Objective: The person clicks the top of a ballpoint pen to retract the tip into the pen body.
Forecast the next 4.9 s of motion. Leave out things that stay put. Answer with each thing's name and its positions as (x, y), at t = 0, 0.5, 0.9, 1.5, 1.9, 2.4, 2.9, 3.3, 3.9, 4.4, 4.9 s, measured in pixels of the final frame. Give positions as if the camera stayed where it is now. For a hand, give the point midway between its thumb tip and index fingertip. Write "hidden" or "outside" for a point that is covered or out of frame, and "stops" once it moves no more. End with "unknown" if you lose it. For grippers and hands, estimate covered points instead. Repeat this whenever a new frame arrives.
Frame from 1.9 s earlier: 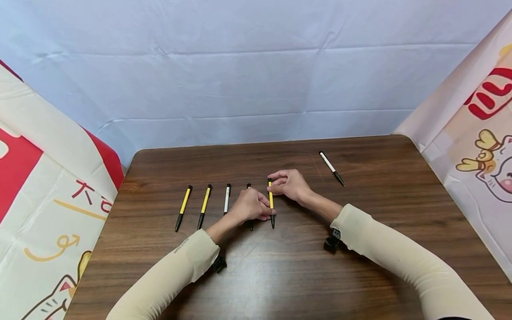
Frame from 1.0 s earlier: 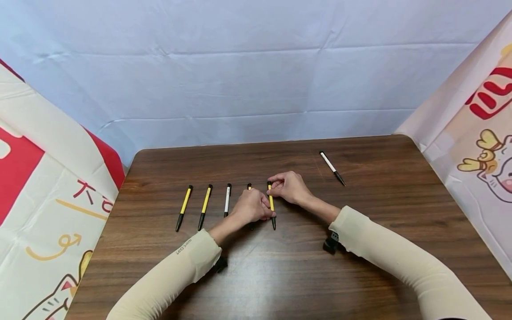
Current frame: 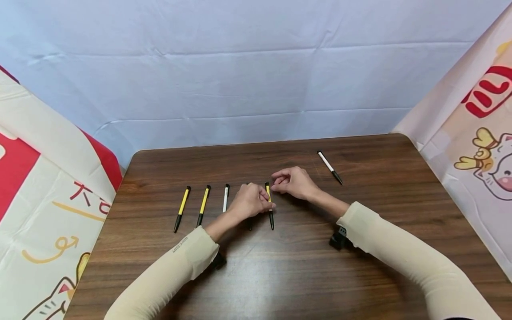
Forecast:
left hand: (278, 205) (292, 190) (307, 180) (324, 174) (333, 175) (336, 177) (339, 176) (341, 175) stops
right hand: (278, 182) (293, 169) (309, 155) (324, 146) (327, 149) stops

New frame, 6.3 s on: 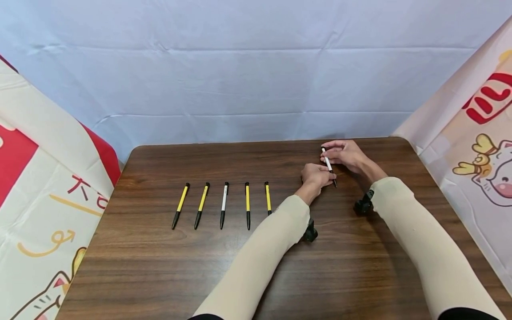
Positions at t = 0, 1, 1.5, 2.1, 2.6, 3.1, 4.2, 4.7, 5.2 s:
white ballpoint pen with black grip: (330, 167) (331, 165) (331, 164) (332, 164) (330, 164) (327, 166) (306, 178) (297, 187) (292, 194)
left hand: (340, 174) (340, 170) (341, 168) (341, 167) (340, 169) (337, 171) (316, 186) (307, 195) (301, 203)
right hand: (328, 150) (329, 150) (328, 148) (329, 148) (330, 147) (326, 149) (308, 160) (299, 168) (294, 176)

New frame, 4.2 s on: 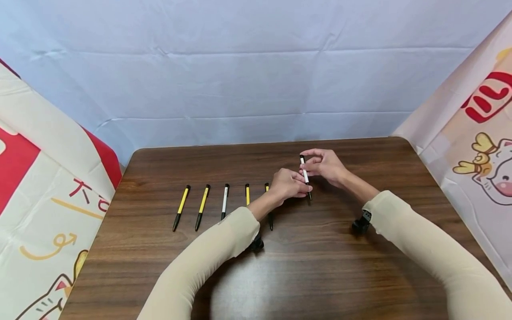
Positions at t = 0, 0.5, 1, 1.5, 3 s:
white ballpoint pen with black grip: (306, 179) (297, 188) (292, 195) (291, 199) (290, 202)
left hand: (316, 186) (307, 196) (301, 204) (300, 209) (298, 210)
right hand: (307, 160) (299, 169) (295, 176) (294, 181) (294, 185)

